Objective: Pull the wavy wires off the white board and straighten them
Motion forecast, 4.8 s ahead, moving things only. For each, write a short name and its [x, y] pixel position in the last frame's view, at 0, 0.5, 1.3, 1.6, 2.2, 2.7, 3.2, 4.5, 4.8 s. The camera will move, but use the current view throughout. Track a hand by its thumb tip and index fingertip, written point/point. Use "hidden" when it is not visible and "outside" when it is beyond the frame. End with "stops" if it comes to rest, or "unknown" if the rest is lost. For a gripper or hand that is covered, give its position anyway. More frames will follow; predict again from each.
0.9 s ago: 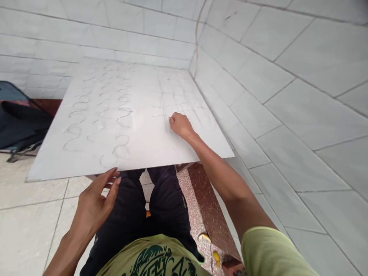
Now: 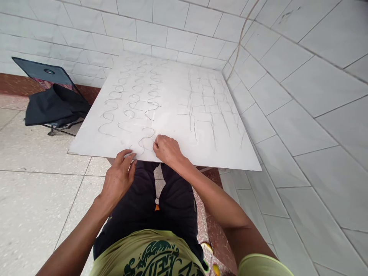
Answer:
thin wavy metal wire: [128, 146] [133, 153] [142, 168] [144, 164] [145, 160] [143, 160] [147, 161] [152, 162] [150, 163]
left hand: [135, 162]/[137, 155] [137, 164]/[141, 160] [141, 171]/[140, 172] [140, 166]/[138, 170] [142, 175]/[146, 180] [135, 177]/[134, 187] [144, 167]/[146, 179] [147, 176]/[152, 174] [146, 177]/[148, 162]
right hand: [156, 144]/[157, 145] [159, 144]/[158, 145] [158, 163]/[152, 149] [155, 164]/[154, 168] [156, 160]/[155, 167] [159, 162]/[158, 168] [153, 167]/[153, 172] [163, 160]/[163, 168] [163, 161]/[164, 169]

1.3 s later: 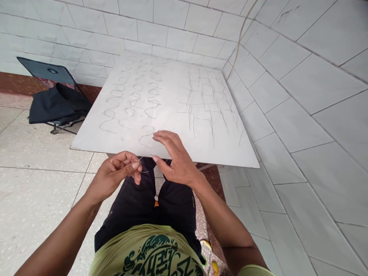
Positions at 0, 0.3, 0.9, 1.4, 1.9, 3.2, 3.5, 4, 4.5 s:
thin wavy metal wire: [141, 163] [144, 159] [144, 156] [143, 156] [147, 157] [151, 158] [149, 159] [149, 160] [147, 157]
left hand: [140, 164]/[139, 166] [139, 159]/[138, 164] [141, 168]/[145, 173] [135, 170]/[134, 180] [143, 161]/[145, 172] [146, 170]/[151, 169] [145, 171]/[147, 157] [147, 172]/[146, 153] [141, 171]/[137, 146]
right hand: [156, 157]/[151, 143] [154, 158]/[152, 162] [155, 155]/[154, 161] [157, 157]/[157, 163] [152, 161]/[152, 167] [162, 155]/[162, 163] [161, 156]/[162, 164] [163, 156]/[162, 164] [167, 154]/[165, 161]

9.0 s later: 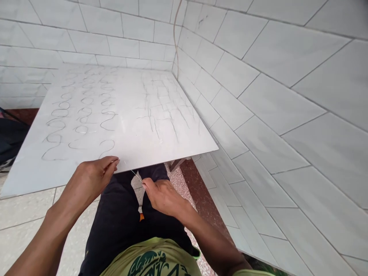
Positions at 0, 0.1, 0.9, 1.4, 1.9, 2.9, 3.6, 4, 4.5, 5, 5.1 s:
thin wavy metal wire: [132, 171] [140, 169] [160, 137] [161, 135] [162, 137] [161, 136] [161, 136] [160, 138] stops
thin wavy metal wire: [107, 148] [107, 148] [107, 148] [107, 148] [107, 148] [107, 148] [107, 148] [107, 148] [108, 151] [114, 159] [115, 161]
left hand: [119, 162]/[120, 161] [122, 160]/[121, 156] [118, 169]/[113, 159] [107, 173]/[103, 164] [111, 167]/[109, 158] [143, 127]/[144, 130] [139, 125]/[139, 126] [101, 134]/[103, 134] [109, 175]/[110, 163] [108, 181]/[113, 175] [107, 181]/[113, 176]
right hand: [146, 188]/[144, 186] [150, 183]/[148, 181] [163, 140]/[163, 143] [164, 143]/[167, 146] [165, 145]/[167, 146] [163, 147]/[162, 150] [164, 147]/[163, 147] [163, 148]/[164, 148] [134, 165]/[130, 161] [138, 167]/[132, 166] [137, 167]/[130, 166]

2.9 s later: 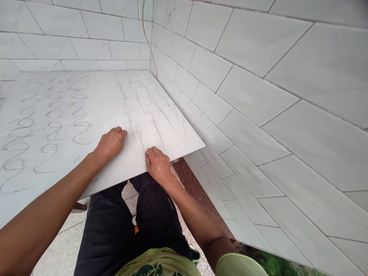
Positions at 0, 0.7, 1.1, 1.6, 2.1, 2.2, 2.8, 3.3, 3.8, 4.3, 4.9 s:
thin wavy metal wire: [78, 160] [78, 160] [78, 160] [79, 173] [89, 180] [91, 181] [82, 200] [79, 208] [88, 204] [95, 202] [94, 203]
left hand: [123, 137]/[125, 139] [117, 136]/[118, 136] [67, 156]/[71, 155] [85, 200]/[86, 186] [85, 206]/[92, 197] [85, 206]/[93, 199] [73, 206]/[76, 204] [64, 198]/[71, 202] [81, 212]/[90, 200] [81, 225]/[93, 208] [81, 227]/[90, 213]
right hand: [147, 155]/[147, 158] [148, 155]/[148, 155] [147, 157]/[148, 155] [113, 183]/[108, 179] [118, 184]/[112, 183] [117, 185]/[110, 184] [92, 199]/[77, 191] [87, 207]/[80, 210] [93, 200]/[88, 196] [104, 199]/[94, 201] [103, 195]/[99, 194]

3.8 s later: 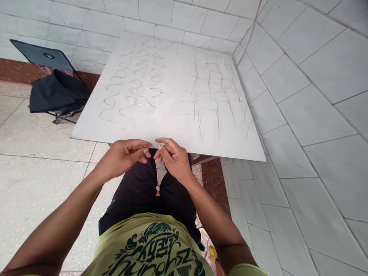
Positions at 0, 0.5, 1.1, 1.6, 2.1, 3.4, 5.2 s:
thin wavy metal wire: [152, 148] [156, 150] [155, 149] [153, 150] [149, 157] stops
left hand: [150, 150]/[153, 146] [148, 159]/[154, 153] [147, 160]/[150, 155] [145, 157]/[148, 147] [155, 157]/[158, 156] [134, 149]/[138, 148] [136, 150]/[141, 146]
right hand: [159, 147]/[154, 142] [161, 151]/[153, 148] [162, 148]/[159, 145] [162, 147]/[159, 144] [156, 154]/[154, 147] [161, 166]/[158, 167] [165, 161]/[157, 159]

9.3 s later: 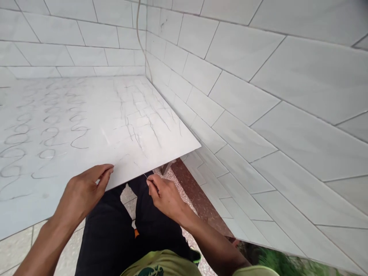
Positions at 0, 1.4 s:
thin wavy metal wire: [143, 172] [104, 91]
right hand: [150, 184]/[147, 184] [103, 82]/[106, 82]

